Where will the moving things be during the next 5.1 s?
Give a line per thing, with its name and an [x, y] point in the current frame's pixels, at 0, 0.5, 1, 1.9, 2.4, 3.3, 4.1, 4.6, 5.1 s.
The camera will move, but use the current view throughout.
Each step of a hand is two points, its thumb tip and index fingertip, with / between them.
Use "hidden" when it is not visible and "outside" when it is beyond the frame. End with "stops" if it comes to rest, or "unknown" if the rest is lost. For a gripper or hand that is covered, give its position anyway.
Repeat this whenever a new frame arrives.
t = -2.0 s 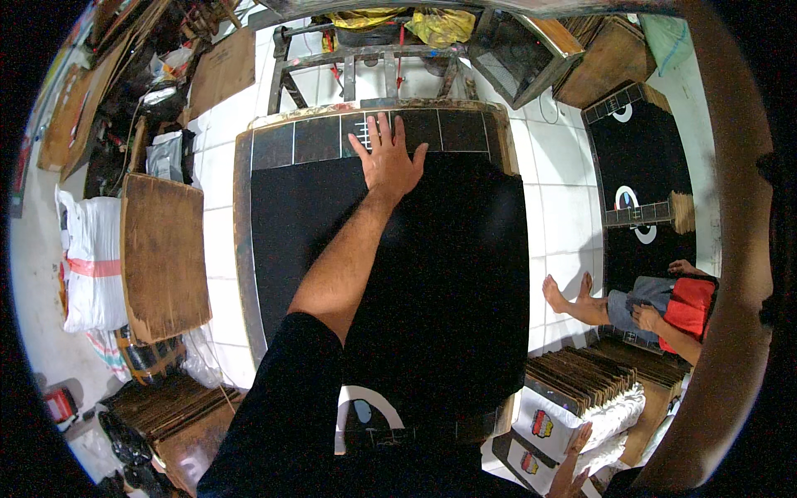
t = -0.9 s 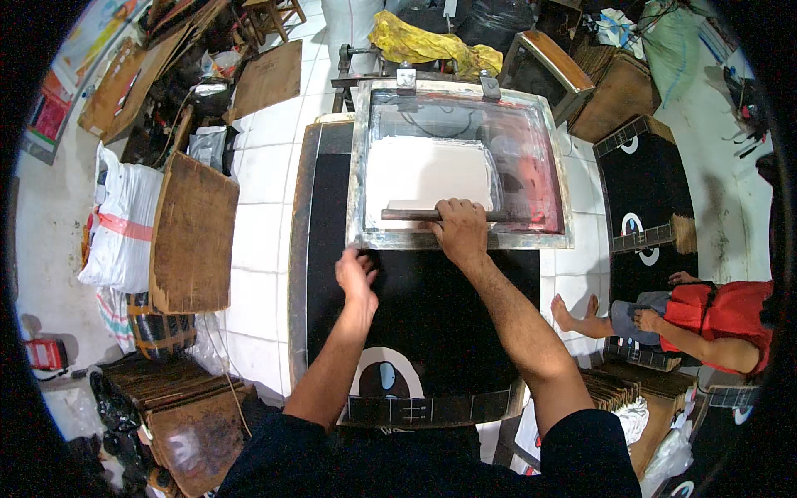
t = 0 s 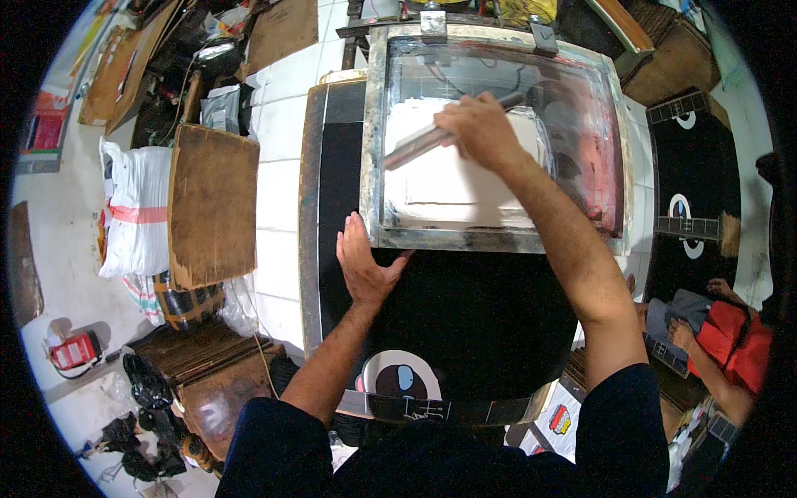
hinged screen printing frame: [498, 134] [500, 139] [498, 139] [498, 143] [495, 143] [503, 151] [498, 147] [504, 148] outside
wooden squeegee: [453, 131] [489, 176] [482, 119] [480, 172] [479, 116] [483, 198] [478, 95] [475, 223] outside
left hand: [409, 250]/[358, 215] [414, 245]/[359, 211] [414, 249]/[360, 213] [411, 249]/[362, 215] [410, 251]/[358, 215] [409, 243]/[354, 210] [411, 252]/[358, 216] [406, 244]/[362, 210] [300, 208]/[267, 184]
right hand: [450, 137]/[443, 126] [483, 180]/[488, 170] [477, 126]/[477, 107] [485, 172]/[477, 162] [480, 114]/[475, 98] [490, 199]/[482, 184] [472, 101]/[475, 77] [485, 232]/[477, 213] outside

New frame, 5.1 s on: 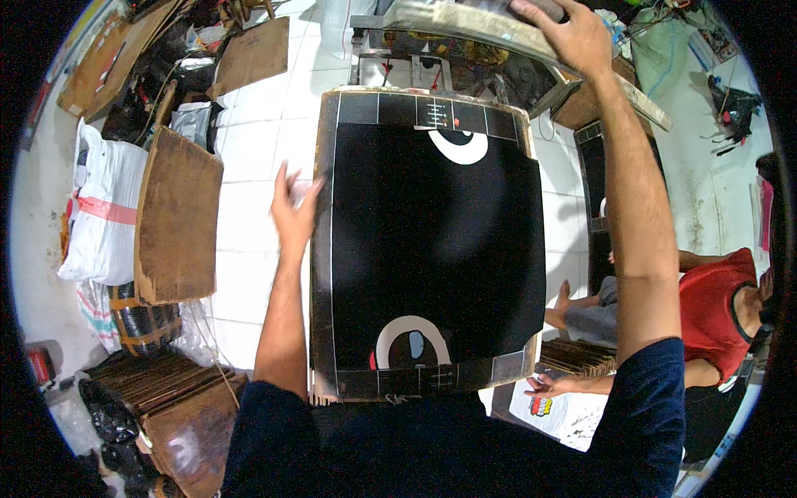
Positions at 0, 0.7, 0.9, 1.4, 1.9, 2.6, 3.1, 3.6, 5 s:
hinged screen printing frame: [529, 35] [522, 31] [522, 24] [510, 23] [541, 35] [539, 45] [525, 38] [547, 63] [531, 34]
wooden squeegee: [538, 6] hidden hidden hidden hidden outside hidden hidden hidden
board with black printed shirt: hidden [318, 278] [318, 288] [264, 237] [370, 302] [375, 251] [407, 246] [422, 271] [426, 250]
left hand: [315, 187]/[283, 165] [310, 364]/[303, 351] [298, 386]/[293, 380] [249, 292]/[244, 287] [414, 388]/[420, 366] [329, 335]/[299, 335] [284, 365]/[300, 374] [301, 360]/[307, 367] [330, 360]/[301, 353]
right hand: [515, 5]/[544, 9] outside outside outside outside outside outside outside/[550, 0] outside

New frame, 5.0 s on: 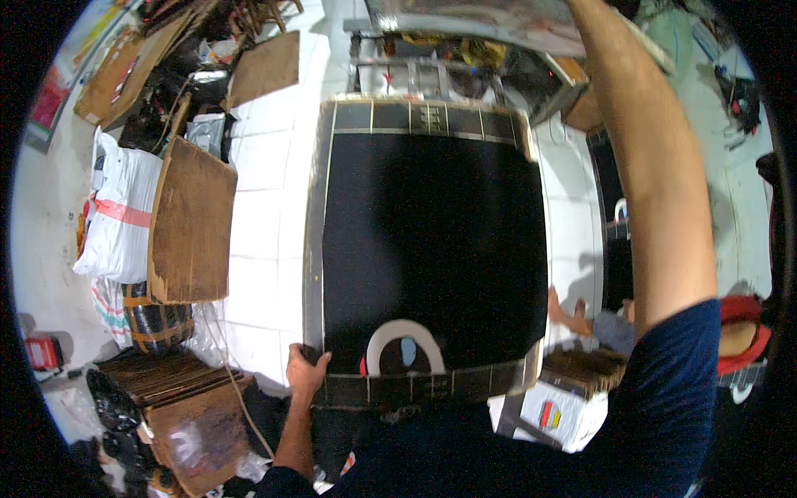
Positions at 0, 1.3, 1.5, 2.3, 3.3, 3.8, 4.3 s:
hinged screen printing frame: [498, 19] [497, 10] [493, 34] [475, 137] [464, 146] stops
wooden squeegee: hidden hidden hidden [458, 182] [450, 154] [453, 160] [458, 189]
left hand: [328, 355]/[300, 347] [465, 141]/[444, 112] [464, 139]/[443, 112] [358, 204]/[377, 206] [407, 235]/[358, 201] [405, 232]/[358, 198] [403, 228]/[354, 191]

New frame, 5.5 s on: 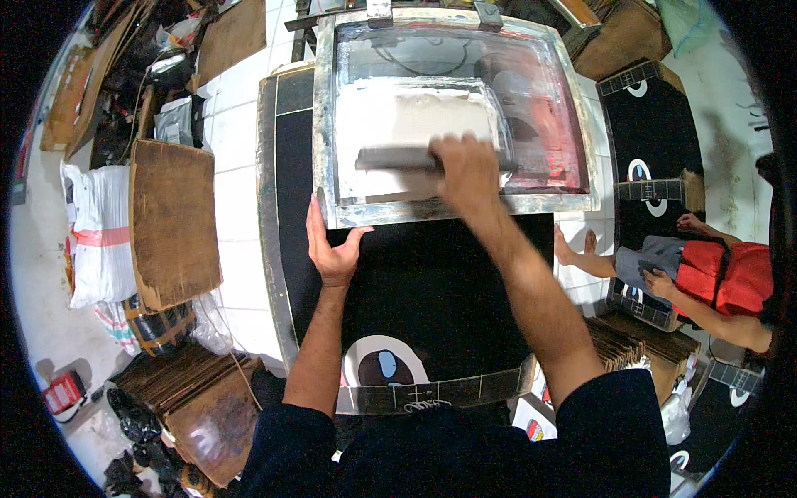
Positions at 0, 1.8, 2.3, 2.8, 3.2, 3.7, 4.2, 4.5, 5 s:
hinged screen printing frame: [451, 112] outside outside outside outside outside outside outside outside
wooden squeegee: [436, 159] hidden hidden hidden hidden outside outside outside hidden
board with black printed shirt: hidden [301, 275] [311, 251] [247, 256] [204, 280] [306, 289] [317, 254] [326, 256] [419, 262]
left hand: [368, 224]/[313, 198] [274, 345]/[270, 341] [315, 342]/[320, 349] [238, 303]/[239, 307] [229, 389]/[219, 373] [379, 420]/[361, 399] [318, 378]/[312, 375] [244, 374]/[261, 380] [288, 347]/[298, 367]

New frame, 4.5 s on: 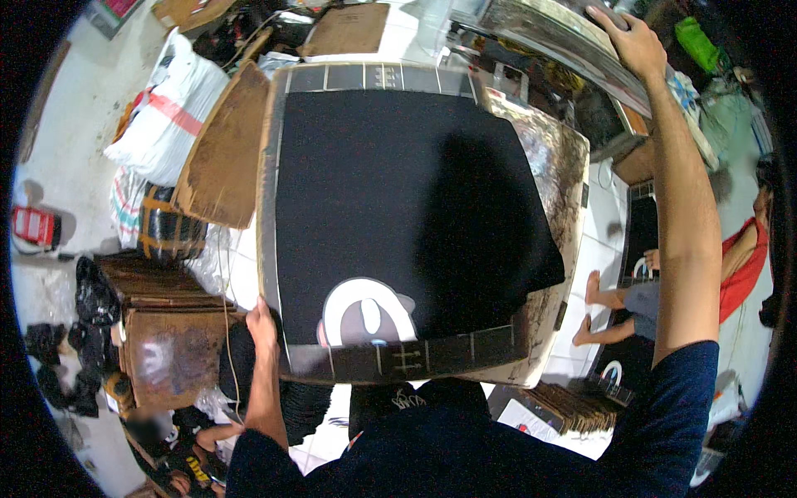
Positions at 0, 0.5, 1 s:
hinged screen printing frame: [573, 44] [592, 66] [603, 70]
board with black printed shirt: [398, 218] [476, 249] [465, 248]
left hand: [260, 296]/[272, 311] [327, 282]/[328, 305] [344, 311]/[318, 301]

